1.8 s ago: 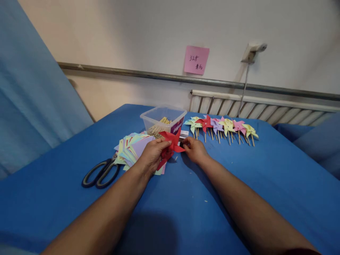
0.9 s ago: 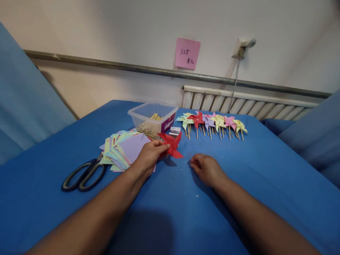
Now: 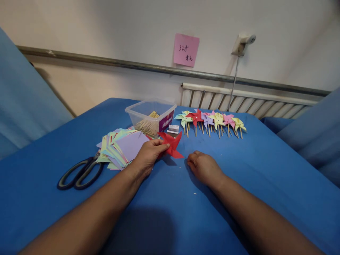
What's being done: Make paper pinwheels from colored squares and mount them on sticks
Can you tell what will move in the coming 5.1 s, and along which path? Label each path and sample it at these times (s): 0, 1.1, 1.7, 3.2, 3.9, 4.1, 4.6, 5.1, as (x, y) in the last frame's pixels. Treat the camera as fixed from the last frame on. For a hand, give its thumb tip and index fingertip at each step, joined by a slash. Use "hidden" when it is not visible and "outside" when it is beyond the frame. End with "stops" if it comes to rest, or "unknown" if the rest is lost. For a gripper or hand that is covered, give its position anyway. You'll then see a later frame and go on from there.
red paper pinwheel: (172, 145) (173, 147) (173, 143) (179, 142) stops
left hand: (171, 145)/(168, 147) (173, 147)/(169, 149) (173, 144)/(168, 148) (178, 143)/(175, 146) stops
right hand: (190, 162)/(189, 165) (190, 162)/(190, 163) (193, 161)/(188, 161) (190, 157)/(190, 157) (196, 159)/(191, 160) (196, 161)/(190, 159) (197, 162)/(190, 160) (198, 161)/(193, 161)

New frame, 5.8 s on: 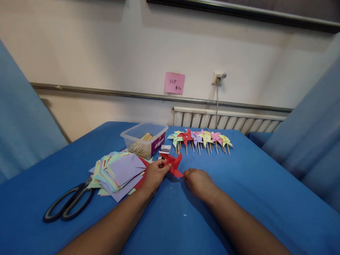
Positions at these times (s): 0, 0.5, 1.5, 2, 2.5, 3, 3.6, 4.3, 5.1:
red paper pinwheel: (173, 164) (174, 165) (173, 163) (173, 164) (173, 164) (178, 168) stops
left hand: (173, 164)/(170, 167) (173, 164)/(170, 168) (172, 164)/(168, 168) (173, 164)/(169, 167) (172, 164)/(169, 168) (179, 169)/(177, 173) stops
right hand: (188, 179)/(186, 180) (187, 178)/(186, 181) (190, 178)/(188, 178) (191, 177)/(189, 178) (189, 175)/(187, 176) (182, 171)/(181, 173) stops

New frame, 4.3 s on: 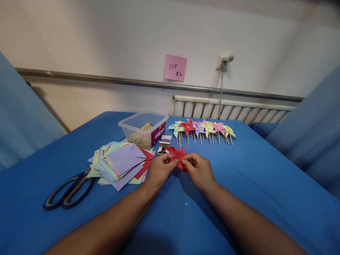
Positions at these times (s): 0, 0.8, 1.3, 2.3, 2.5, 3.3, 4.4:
right hand: (184, 162)/(182, 163) (183, 161)/(182, 163) (183, 161)/(182, 163) (181, 160)/(185, 151) (180, 160)/(183, 152) (181, 160)/(183, 161) (181, 162)/(178, 160)

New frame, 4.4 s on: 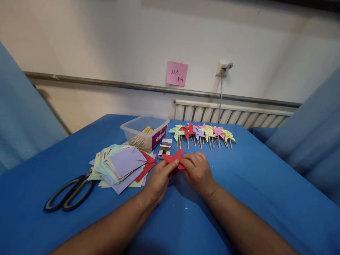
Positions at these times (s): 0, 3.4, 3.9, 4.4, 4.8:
red paper pinwheel: (176, 159) hidden (168, 156) (169, 156) (171, 158)
thin wooden stick: hidden (182, 173) (179, 183) (181, 185) (182, 187)
right hand: (182, 165)/(179, 163) (178, 161)/(175, 166) (173, 167)/(171, 174) (172, 169)/(171, 175) (174, 167)/(173, 174)

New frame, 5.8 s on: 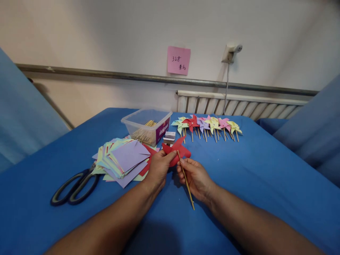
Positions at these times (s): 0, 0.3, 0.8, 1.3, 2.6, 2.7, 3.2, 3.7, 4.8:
right hand: (180, 160)/(180, 164) (180, 160)/(181, 164) (179, 160)/(181, 165) (178, 161)/(181, 166) (178, 161)/(182, 165) (178, 161)/(182, 165) (178, 160)/(182, 164) (178, 160)/(182, 162) (184, 154)/(186, 157)

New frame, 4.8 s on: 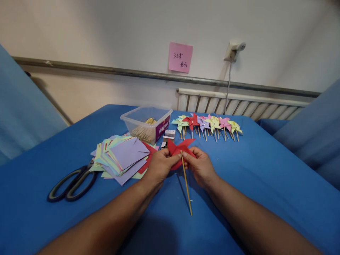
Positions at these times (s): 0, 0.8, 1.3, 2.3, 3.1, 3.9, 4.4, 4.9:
thin wooden stick: (186, 184) (188, 191) (187, 189) (183, 189) (186, 190) (185, 194) stops

